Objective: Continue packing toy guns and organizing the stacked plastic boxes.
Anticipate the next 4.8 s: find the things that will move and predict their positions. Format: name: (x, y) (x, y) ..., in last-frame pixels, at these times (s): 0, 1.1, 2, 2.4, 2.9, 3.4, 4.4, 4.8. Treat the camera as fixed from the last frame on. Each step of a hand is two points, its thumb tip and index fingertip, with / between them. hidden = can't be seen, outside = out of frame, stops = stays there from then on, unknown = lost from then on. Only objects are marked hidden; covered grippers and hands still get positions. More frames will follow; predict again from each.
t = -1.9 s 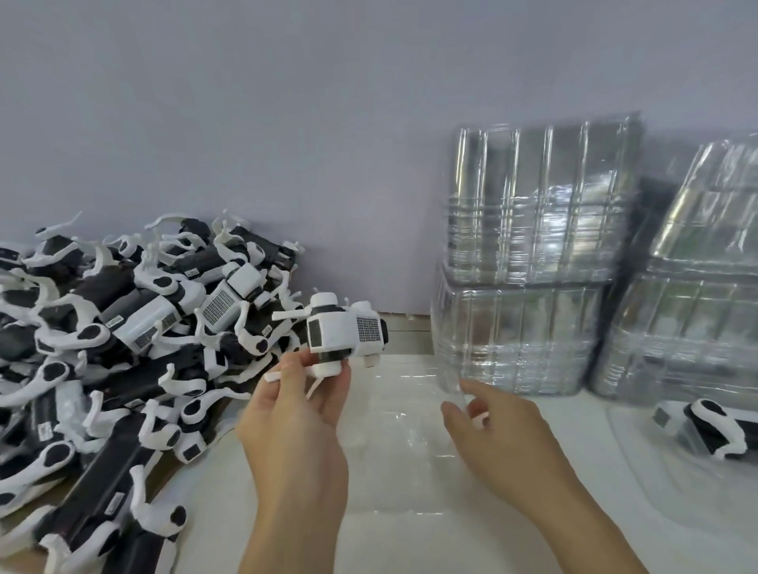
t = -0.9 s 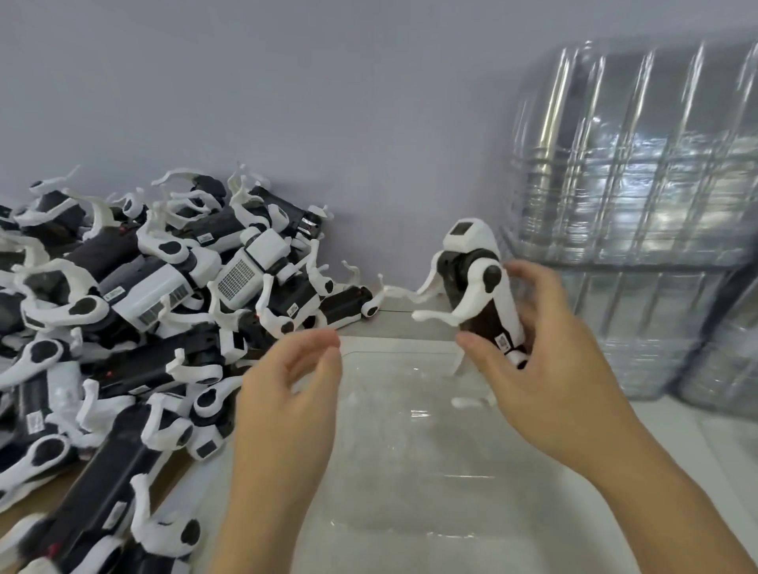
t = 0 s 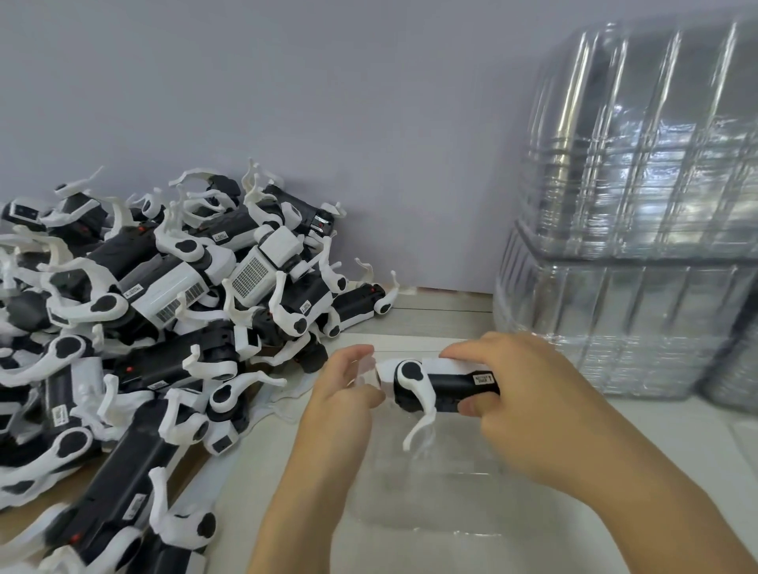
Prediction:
black and white toy robot dog: (448, 385) (442, 397) (443, 395) (442, 402) (438, 410) (419, 414) (456, 408) (457, 410)
clear plastic tray: (438, 456) (436, 457) (435, 455) (437, 459) (439, 462) (428, 466) (456, 449) (456, 450)
left hand: (375, 404)/(386, 349) (381, 360)/(392, 357) (381, 362)/(389, 351) (379, 375)/(389, 352) (384, 403)/(388, 356) (379, 406)/(388, 357) (388, 396)/(392, 356) (388, 396)/(391, 355)
right hand: (460, 395)/(444, 379) (434, 401)/(419, 363) (437, 403)/(425, 387) (440, 407)/(424, 391) (439, 409)/(421, 389) (404, 402)/(403, 397) (495, 379)/(483, 369) (496, 381)/(481, 371)

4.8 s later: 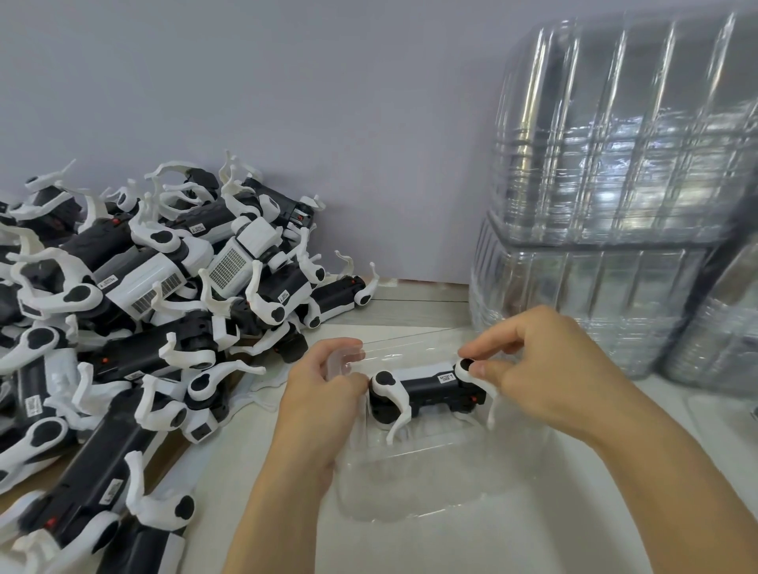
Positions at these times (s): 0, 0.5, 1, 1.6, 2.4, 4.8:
black and white toy robot dog: (431, 392) (431, 390) (415, 394) (423, 394) (442, 376) hidden
clear plastic tray: (432, 432) (432, 431) (422, 437) (421, 433) (445, 409) hidden
left hand: (366, 381)/(368, 341) (362, 382)/(368, 341) (358, 382)/(366, 341) (355, 374)/(365, 337) (366, 351)/(382, 311) unknown
right hand: (468, 364)/(454, 353) (482, 404)/(454, 357) (409, 377)/(359, 368) (440, 354)/(384, 350) (514, 318)/(487, 294) outside

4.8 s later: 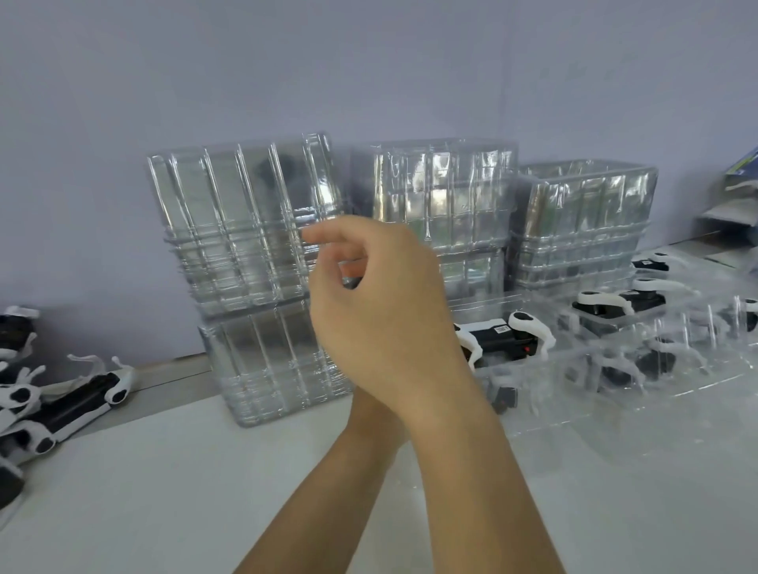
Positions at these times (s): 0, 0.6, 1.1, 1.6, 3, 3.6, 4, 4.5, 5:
clear plastic tray: hidden hidden hidden (424, 156) (445, 154) outside outside outside outside
clear plastic tray: hidden hidden hidden (424, 161) (445, 159) outside outside outside outside
right hand: (321, 260)/(297, 230) (352, 315)/(336, 297) (359, 292)/(336, 275) (342, 293)/(317, 277) (367, 286)/(344, 262) (353, 223)/(340, 197) (104, 297)/(65, 312) (101, 350)/(56, 342) (237, 285)/(190, 284)

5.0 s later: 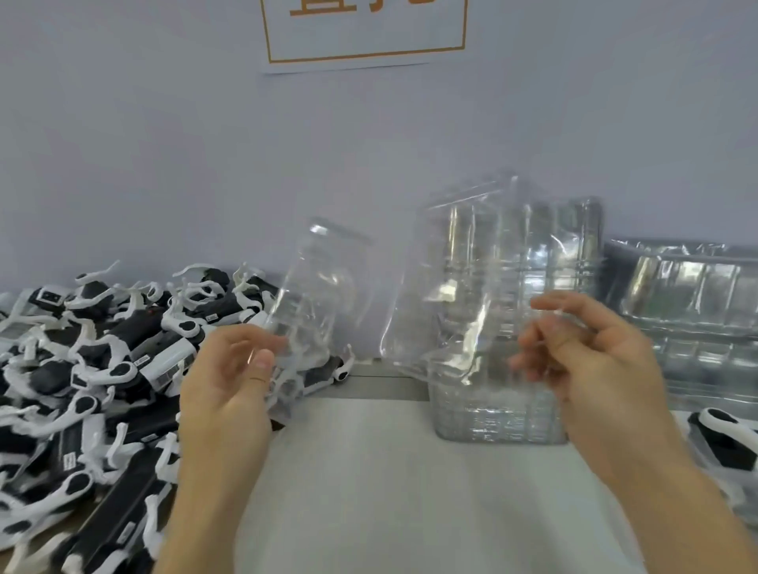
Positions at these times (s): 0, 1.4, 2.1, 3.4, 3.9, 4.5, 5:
clear plastic tray: (314, 305) (425, 501) (400, 468) (375, 364) (391, 497) (409, 494) (410, 502)
clear plastic tray: (462, 278) (748, 235) (671, 226) stops
black and white toy robot dog: (276, 364) (276, 364) (276, 364) (276, 364) (276, 364) (276, 364) (286, 388)
left hand: (264, 355)/(280, 342) (394, 457)/(361, 433) (336, 424)/(330, 436) (305, 352)/(296, 343) (312, 430)/(305, 426) (289, 376)/(286, 354) (248, 364)/(236, 349)
right hand: (540, 318)/(529, 311) (746, 284)/(733, 286) (454, 416)/(444, 379) (457, 377)/(497, 297) (445, 455)/(450, 422) (459, 464)/(473, 426) (454, 446)/(474, 408)

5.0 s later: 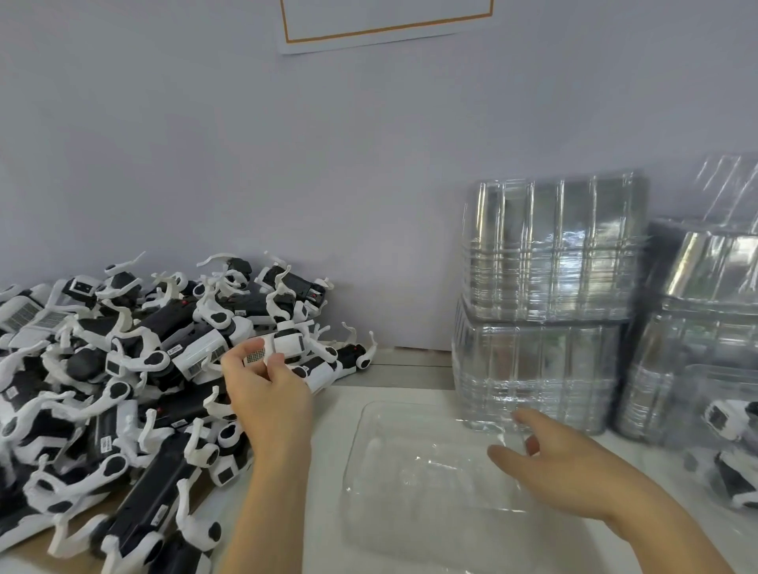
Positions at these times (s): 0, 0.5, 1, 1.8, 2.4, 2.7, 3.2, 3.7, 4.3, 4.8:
clear plastic tray: (436, 483) (436, 483) (436, 483) (436, 483) (436, 483) (444, 501) (439, 502) (438, 503) (440, 504) (446, 498)
black and white toy robot dog: (310, 375) (374, 372) (450, 331) (483, 357) (447, 392) (445, 409) (440, 440) (436, 445) (439, 449) (444, 445)
left hand: (273, 351)/(261, 336) (327, 375)/(332, 362) (381, 323)/(360, 299) (372, 413)/(373, 394) (383, 433)/(388, 397) (388, 449)/(392, 416) (394, 430)/(400, 411) (390, 414)/(403, 409) (388, 415)/(407, 405) (396, 422)/(402, 409)
right hand: (485, 435)/(504, 397) (485, 419)/(502, 390) (455, 342)/(435, 346) (468, 382)/(469, 365) (446, 412)/(440, 389) (451, 424)/(437, 407) (453, 455)/(431, 434) (455, 457)/(441, 454) (454, 456)/(431, 447) (463, 448)/(438, 428)

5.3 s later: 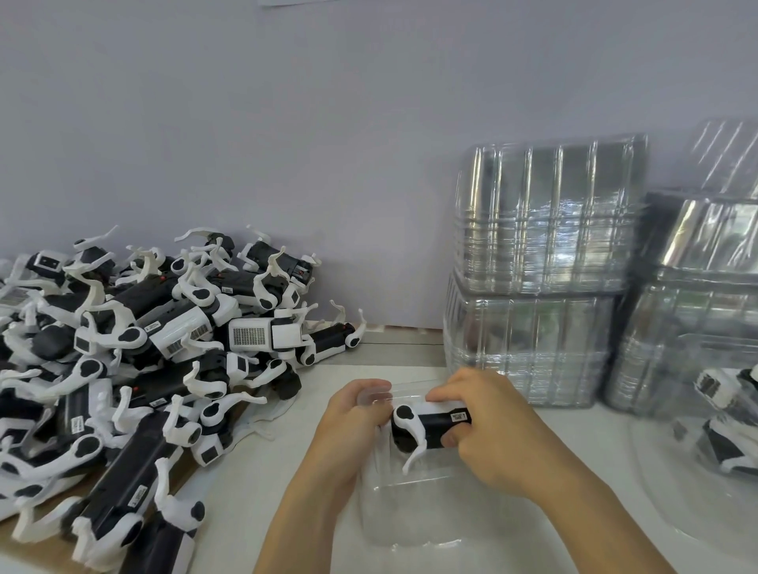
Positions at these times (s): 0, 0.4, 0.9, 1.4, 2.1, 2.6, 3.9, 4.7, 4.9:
left hand: (387, 414)/(392, 387) (384, 423)/(395, 390) (384, 421)/(395, 389) (385, 420)/(397, 389) (387, 417)/(397, 387) (384, 417)/(397, 388) (379, 408)/(395, 383) (443, 412)/(431, 376) (444, 408)/(432, 374)
right hand: (452, 429)/(430, 408) (443, 424)/(417, 388) (407, 424)/(403, 414) (465, 396)/(460, 372) (469, 400)/(472, 399) (471, 404)/(473, 400) (443, 419)/(453, 403) (438, 414)/(464, 414) (439, 416)/(457, 406)

